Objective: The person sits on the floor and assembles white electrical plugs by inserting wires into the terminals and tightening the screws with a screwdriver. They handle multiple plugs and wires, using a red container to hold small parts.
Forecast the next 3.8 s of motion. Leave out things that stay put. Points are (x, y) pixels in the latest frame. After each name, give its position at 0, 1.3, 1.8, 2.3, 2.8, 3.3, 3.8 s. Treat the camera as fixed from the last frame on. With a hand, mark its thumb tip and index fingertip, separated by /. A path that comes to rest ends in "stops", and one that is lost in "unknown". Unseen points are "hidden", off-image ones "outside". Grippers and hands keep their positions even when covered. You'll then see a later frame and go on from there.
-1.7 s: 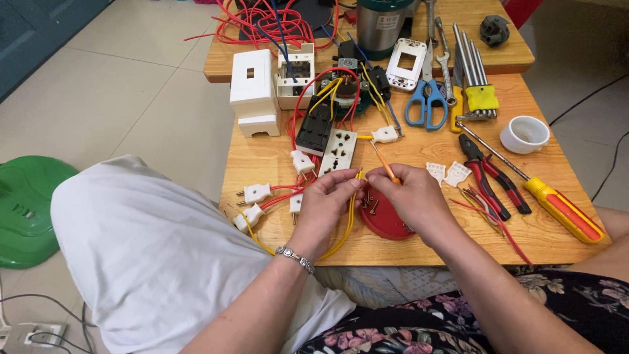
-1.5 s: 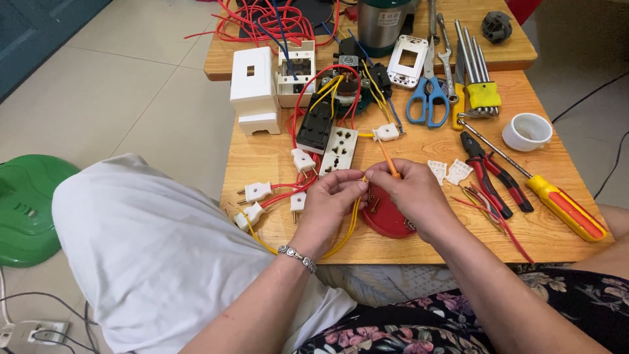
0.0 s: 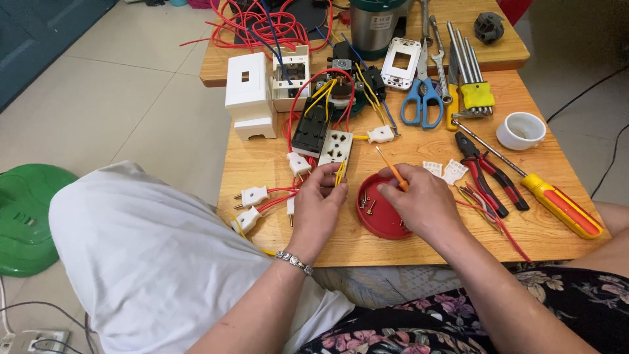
small orange screwdriver: (392, 169) (418, 170) (417, 171) (426, 170) (435, 166) stops
yellow wire pair: (340, 175) (344, 178) (347, 178) (354, 184) (352, 203) stops
round red container of small parts: (385, 206) (390, 205) (389, 204) (395, 201) (402, 196) stops
left hand: (344, 189)/(341, 168) (346, 193)/(346, 168) (347, 194)/(347, 170) (350, 197)/(353, 171) (359, 214)/(362, 199) (349, 213)/(355, 198) (345, 210)/(350, 199)
right hand: (384, 190)/(383, 179) (411, 191)/(414, 185) (413, 184)/(411, 186) (420, 182)/(419, 182) (429, 181)/(429, 181) stops

